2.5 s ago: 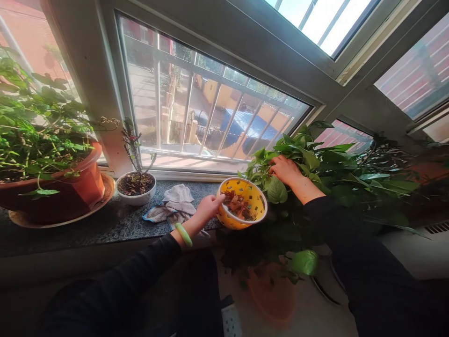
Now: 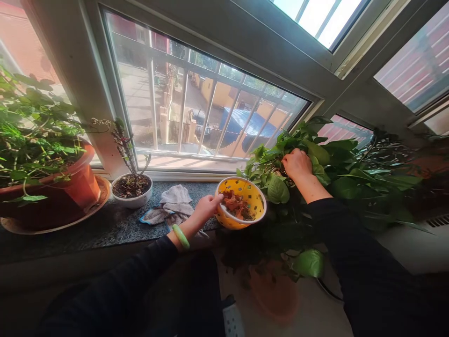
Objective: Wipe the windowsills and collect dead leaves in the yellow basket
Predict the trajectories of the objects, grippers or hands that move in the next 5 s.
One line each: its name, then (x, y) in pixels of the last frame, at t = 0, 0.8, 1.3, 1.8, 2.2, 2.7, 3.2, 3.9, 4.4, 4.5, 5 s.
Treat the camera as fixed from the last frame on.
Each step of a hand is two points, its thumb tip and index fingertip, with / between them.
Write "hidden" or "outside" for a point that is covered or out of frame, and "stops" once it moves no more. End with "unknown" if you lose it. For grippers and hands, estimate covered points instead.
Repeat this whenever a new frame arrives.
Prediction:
yellow basket: (241, 203) (237, 203) (239, 213) (187, 282) (165, 306) (171, 292) (164, 282) (154, 274) (147, 275) (147, 274) (142, 275)
grey-white cleaning rag: (170, 206) (170, 206) (170, 206) (170, 206) (165, 204) (240, 207) (216, 194) (209, 194) (160, 223) (155, 239) (187, 198)
dead brown leaves: (281, 171) (238, 199) hidden hidden hidden hidden hidden hidden hidden hidden hidden
left hand: (223, 195)/(218, 205) (226, 200)/(220, 203) (218, 215)/(214, 217) (156, 295)/(156, 291) (135, 330)/(135, 327) (149, 308)/(141, 319) (145, 300)/(138, 308) (134, 293)/(128, 301) (128, 295)/(122, 300) (128, 295)/(122, 299) (121, 295)/(113, 305)
right hand: (283, 160)/(283, 162) (239, 196)/(237, 189) (256, 195)/(248, 196) (225, 212)/(225, 198) (166, 222)/(165, 206) (243, 205)/(247, 200) (213, 196)/(216, 192) (206, 196)/(206, 185) (164, 237)/(151, 229) (161, 254)/(146, 246) (183, 201)/(178, 192)

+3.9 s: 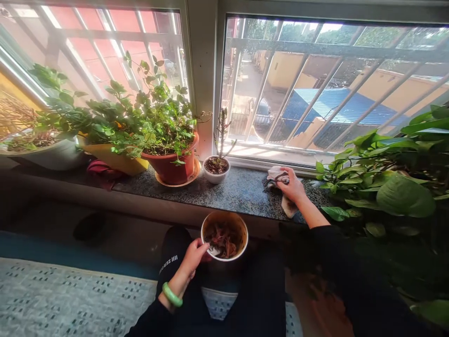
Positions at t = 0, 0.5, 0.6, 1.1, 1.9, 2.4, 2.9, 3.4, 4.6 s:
yellow basket: (224, 235) (221, 234) (220, 233) (217, 232) (213, 236) (202, 235) (204, 237) hidden (196, 238)
grey-white cleaning rag: (278, 183) (230, 198) (227, 209) (252, 183) (214, 197) (216, 197) (216, 197) (216, 197) (242, 179)
small white pot with bare stems: (216, 169) (216, 169) (216, 169) (216, 169) (216, 169) (214, 169) (237, 174) (310, 183) (310, 186)
left hand: (212, 242)/(207, 245) (209, 241)/(205, 243) (209, 241)/(205, 242) (205, 239)/(200, 243) (200, 245)/(196, 247) (190, 246)/(186, 249) (191, 248)/(190, 248) unknown
right hand: (276, 183)/(277, 172) (237, 209)/(228, 199) (235, 221)/(225, 210) (252, 184)/(248, 175) (220, 209)/(207, 199) (208, 180)/(231, 161) (227, 177)/(249, 161) (297, 183)/(328, 172) (235, 182)/(234, 175)

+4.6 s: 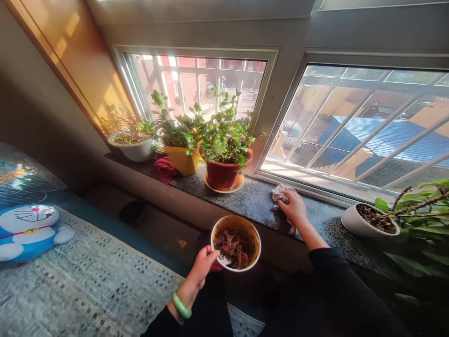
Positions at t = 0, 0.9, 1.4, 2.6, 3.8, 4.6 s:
yellow basket: (236, 243) (239, 246) (239, 248) (242, 247) (263, 258) (275, 272)
grey-white cleaning rag: (281, 198) (269, 211) (286, 194) (248, 207) (284, 224) (383, 255)
left hand: (223, 250)/(217, 253) (226, 252)/(217, 254) (226, 252)/(217, 257) (229, 253)/(223, 255) (253, 265)/(244, 265) (261, 276)/(250, 275)
right hand: (278, 199)/(277, 192) (270, 213)/(265, 205) (292, 186)/(293, 181) (260, 216)/(248, 209) (313, 248)/(299, 239) (369, 255)/(384, 246)

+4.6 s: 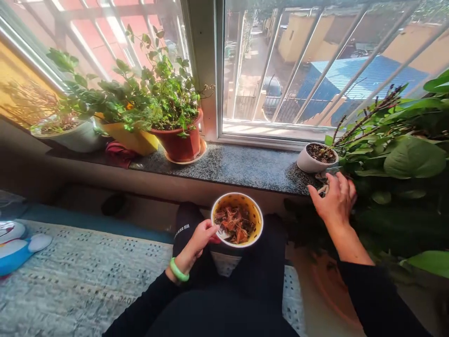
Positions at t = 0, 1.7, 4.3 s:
yellow basket: (236, 220) (215, 226) (340, 308)
grey-white cleaning rag: (325, 184) hidden (340, 193)
red cloth: (121, 154) (122, 155) (342, 299)
left hand: (224, 226)/(218, 228) (128, 156)/(126, 152) (342, 304)/(345, 294)
right hand: (309, 187)/(321, 176) (231, 214)/(236, 226) (360, 315)/(346, 301)

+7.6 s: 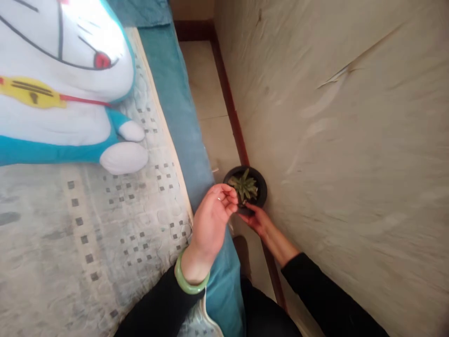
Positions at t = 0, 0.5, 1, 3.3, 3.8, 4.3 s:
dark-rimmed pot with succulent: (246, 190) outside hidden hidden hidden hidden
left hand: (221, 188)/(229, 191) (239, 191)/(242, 184) unknown
right hand: (244, 204)/(244, 202) outside unknown

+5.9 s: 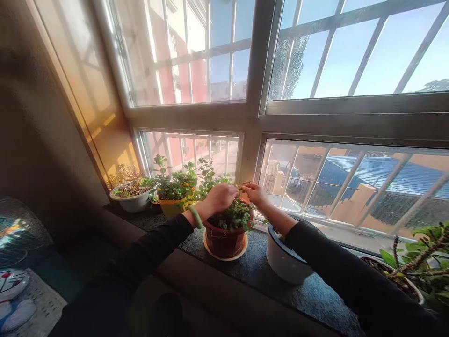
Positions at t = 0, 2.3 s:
left hand: (236, 193)/(235, 198) (233, 188)/(236, 188)

